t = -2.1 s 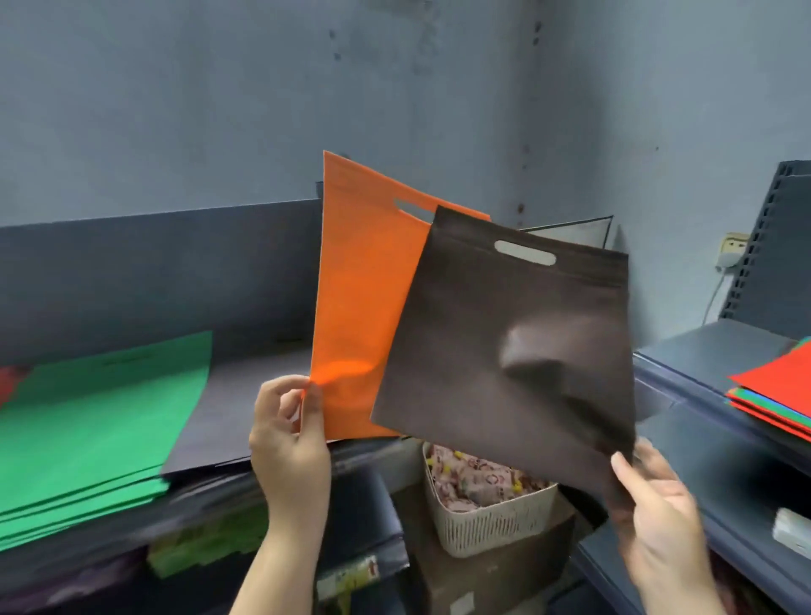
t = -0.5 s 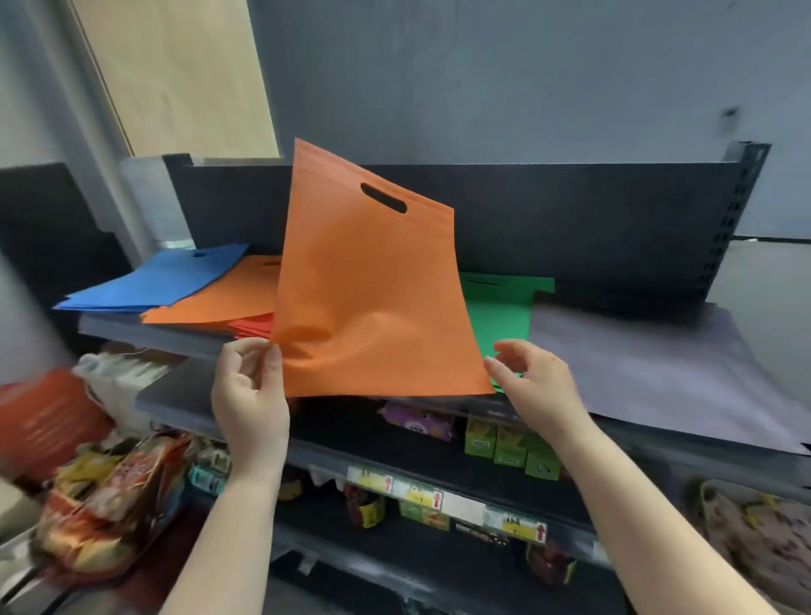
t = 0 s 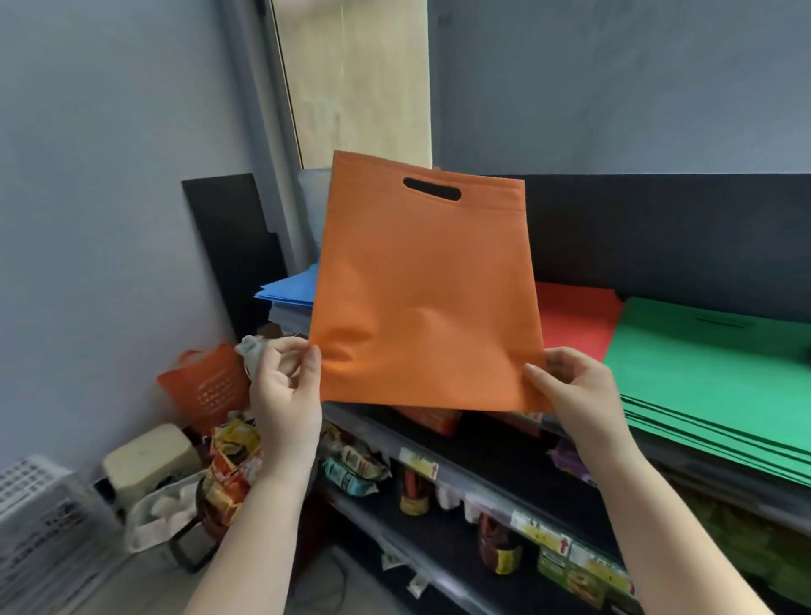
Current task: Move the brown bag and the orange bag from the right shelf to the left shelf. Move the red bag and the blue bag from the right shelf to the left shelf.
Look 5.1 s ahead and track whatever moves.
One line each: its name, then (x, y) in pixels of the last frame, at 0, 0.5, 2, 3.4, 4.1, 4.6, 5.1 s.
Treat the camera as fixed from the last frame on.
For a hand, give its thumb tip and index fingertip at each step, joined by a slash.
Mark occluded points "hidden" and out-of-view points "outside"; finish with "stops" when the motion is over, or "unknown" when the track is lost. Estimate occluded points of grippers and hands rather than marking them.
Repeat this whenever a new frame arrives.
orange bag: (424, 292) (378, 282) (388, 287) stops
left hand: (314, 345)/(312, 347) (294, 305)/(291, 305) (454, 276)/(459, 261) unknown
right hand: (522, 369)/(522, 362) (441, 330)/(441, 328) (492, 299)/(518, 283) unknown

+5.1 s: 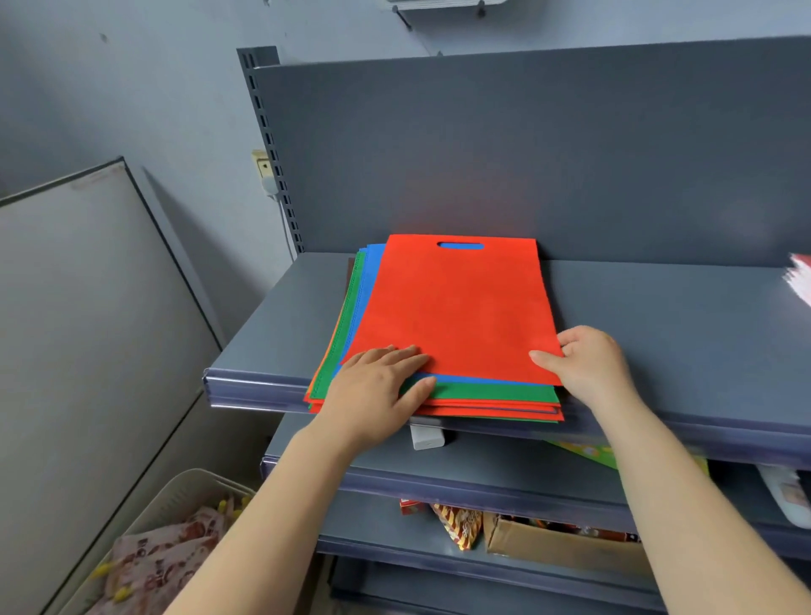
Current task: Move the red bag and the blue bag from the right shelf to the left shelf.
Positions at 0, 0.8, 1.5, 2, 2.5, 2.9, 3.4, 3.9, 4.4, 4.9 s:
red bag: (456, 307) (481, 302) (446, 325) (283, 430) hidden hidden hidden hidden hidden hidden
blue bag: (365, 292) (360, 319) (271, 353) outside hidden hidden hidden hidden hidden hidden
left hand: (430, 372)/(429, 343) (325, 333)/(316, 326) (215, 431)/(218, 426) unknown
right hand: (528, 352)/(549, 344) (576, 341)/(566, 327) (580, 373)/(571, 343) (476, 494)/(465, 468) outside unknown

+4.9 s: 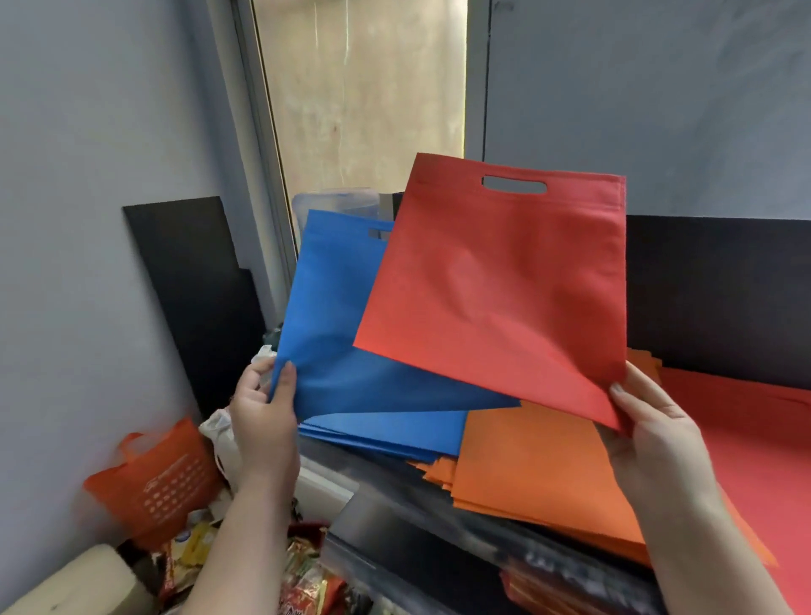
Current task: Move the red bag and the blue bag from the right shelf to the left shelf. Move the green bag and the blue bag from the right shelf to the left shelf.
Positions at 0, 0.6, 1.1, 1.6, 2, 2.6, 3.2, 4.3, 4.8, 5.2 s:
red bag: (504, 285) (483, 297) (692, 337) outside outside outside hidden hidden hidden hidden
blue bag: (340, 323) (398, 386) (398, 386) (398, 386) (398, 386) hidden hidden hidden hidden hidden
left hand: (287, 359)/(287, 356) (324, 369)/(314, 360) (555, 363)/(561, 360) (703, 472)/(686, 453) (792, 502)/(744, 462) unknown
right hand: (606, 384)/(603, 354) (578, 385)/(577, 357) outside outside outside unknown

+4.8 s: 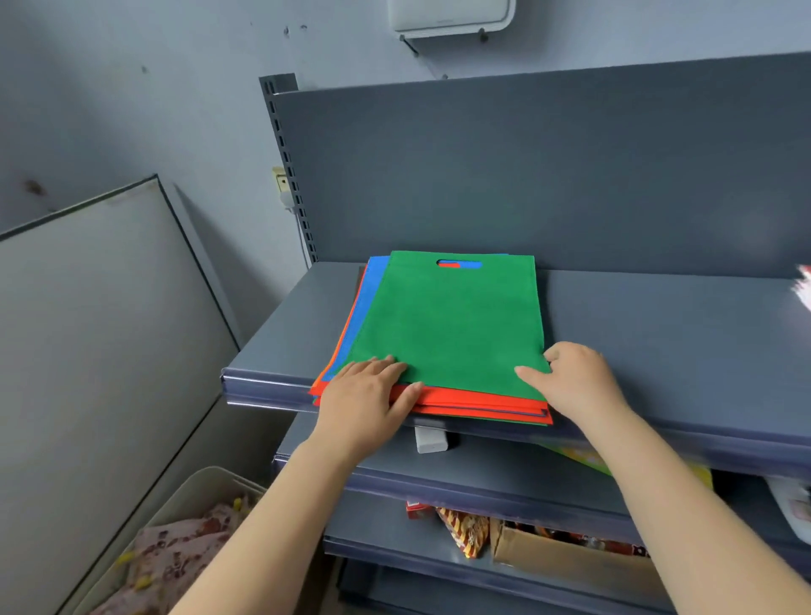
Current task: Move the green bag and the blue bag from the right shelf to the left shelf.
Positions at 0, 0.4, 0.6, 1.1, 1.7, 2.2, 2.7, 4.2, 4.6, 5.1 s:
green bag: (454, 323) (481, 311) (477, 309) (463, 296) (411, 290) (423, 294) (443, 277) (220, 288) outside hidden
blue bag: (365, 304) (365, 304) (366, 313) (347, 305) (225, 350) (274, 371) (285, 383) outside hidden hidden
red bag: (475, 399) (475, 399) (475, 399) (475, 399) (269, 480) (245, 443) (266, 437) (266, 437) (266, 437) hidden
left hand: (421, 379)/(406, 357) (391, 356)/(377, 337) (368, 352)/(340, 331) (320, 335)/(320, 336) (198, 379)/(200, 384) (260, 402)/(257, 398) (238, 403)/(235, 409) outside unknown
right hand: (517, 364)/(549, 377) (572, 339)/(568, 334) (575, 332)/(564, 320) (561, 337)/(550, 315) (525, 371)/(525, 339) (532, 372)/(535, 339) (542, 353)/(540, 323) (374, 389)/(371, 362) (26, 613)/outside unknown

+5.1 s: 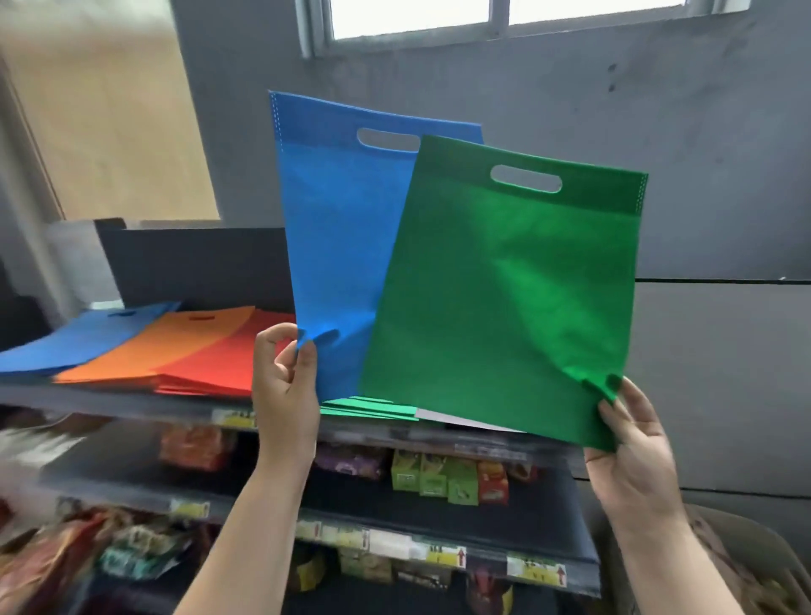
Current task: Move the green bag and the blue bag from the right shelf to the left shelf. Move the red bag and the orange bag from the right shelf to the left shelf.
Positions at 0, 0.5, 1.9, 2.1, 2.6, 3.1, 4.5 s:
green bag: (507, 289) (283, 292) (102, 248) (79, 256) (64, 303) (111, 290) (360, 372)
blue bag: (348, 247) (98, 271) outside outside (33, 354) (33, 354) hidden
left hand: (309, 336)/(308, 330) (52, 364)/(37, 356) outside outside (2, 345)/outside (77, 323)/(71, 315) (373, 335)/(371, 320)
right hand: (602, 399)/(610, 378) (365, 385)/(359, 360) (163, 296)/(160, 277) (137, 297)/(133, 280) (122, 327)/(108, 313) (165, 322)/(149, 308) (453, 368)/(472, 345)

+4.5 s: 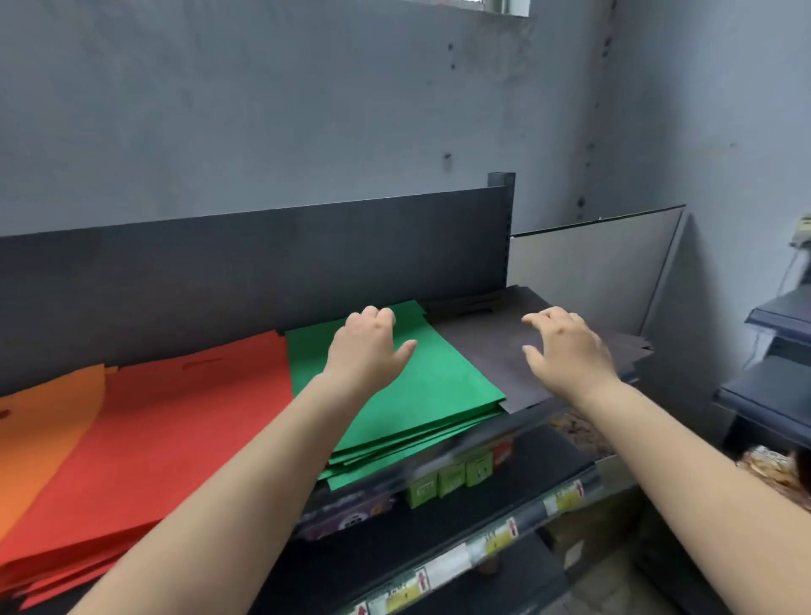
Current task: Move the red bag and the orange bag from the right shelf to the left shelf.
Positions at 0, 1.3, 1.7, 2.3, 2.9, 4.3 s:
orange bag: hidden outside outside outside outside (793, 266)
left hand: (413, 335)/(387, 320) outside outside outside outside (731, 315)/(741, 311)
right hand: (525, 341)/(525, 312) outside outside outside outside outside

